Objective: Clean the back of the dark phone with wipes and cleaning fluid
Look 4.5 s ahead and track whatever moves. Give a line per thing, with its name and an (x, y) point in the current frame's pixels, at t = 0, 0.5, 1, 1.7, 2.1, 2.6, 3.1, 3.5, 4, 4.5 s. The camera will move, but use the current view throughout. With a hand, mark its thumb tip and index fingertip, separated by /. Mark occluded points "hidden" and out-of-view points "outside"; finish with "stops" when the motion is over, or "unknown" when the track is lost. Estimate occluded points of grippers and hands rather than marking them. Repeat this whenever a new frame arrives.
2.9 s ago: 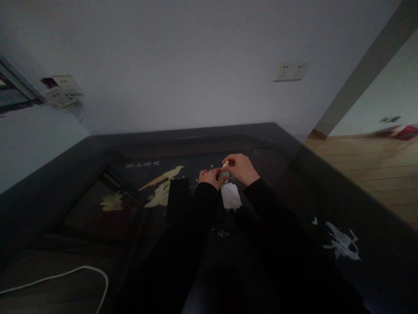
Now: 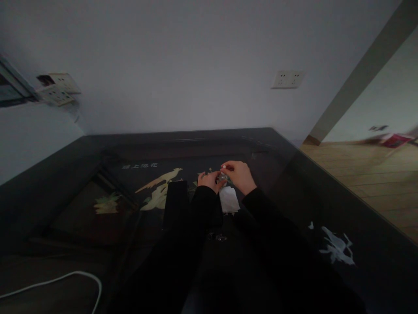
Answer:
black phone case: (217, 215) (217, 215) (217, 215) (208, 205) (215, 228) (210, 219) (215, 225) (215, 225) (215, 223) (211, 222)
white wipe: (229, 200) (229, 200) (229, 201) (243, 192) (217, 223) (214, 228) (219, 229) (217, 226) (222, 220) (208, 208)
left hand: (225, 181)/(222, 175) (225, 180)/(220, 177) (225, 181)/(216, 164) (199, 192)/(196, 184) (200, 209)/(201, 197) (200, 214)/(207, 200) (205, 218)/(213, 207) (204, 218)/(212, 204) (208, 218)/(208, 200) (203, 212)/(219, 204)
right hand: (222, 170)/(221, 168) (218, 168)/(226, 170) (229, 201)/(231, 189) (244, 191)/(246, 190) (223, 227)/(214, 227) (224, 236)/(215, 237) (227, 229)/(217, 233) (218, 230)/(212, 225) (217, 218)/(220, 220) (204, 207)/(206, 206)

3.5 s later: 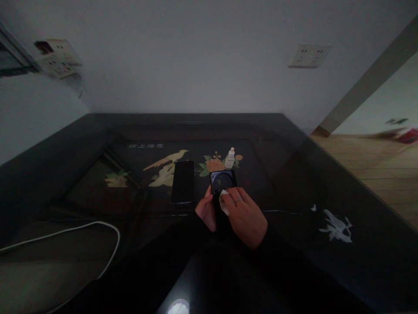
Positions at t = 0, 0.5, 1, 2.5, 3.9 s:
black phone case: (223, 200) (223, 197) (220, 196) (218, 198) (213, 193)
white wipe: (224, 201) (230, 195) (217, 183) (218, 187) (215, 216)
left hand: (212, 194)/(219, 183) (216, 194)/(215, 179) (210, 189)/(226, 183) (210, 188)/(223, 182) (199, 183)/(223, 184)
right hand: (225, 205)/(220, 201) (226, 193)/(228, 196) (213, 183)/(215, 182) (215, 188)/(215, 190) (210, 218)/(207, 209)

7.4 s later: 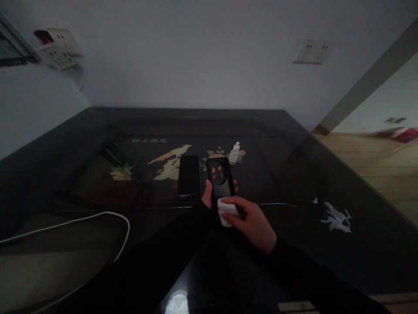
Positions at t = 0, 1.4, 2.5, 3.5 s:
white wipe: (227, 212) (222, 213) (226, 212) (238, 182)
right hand: (226, 211)/(222, 201) (233, 216)/(220, 222) (232, 216)/(219, 223) (237, 190)/(229, 188)

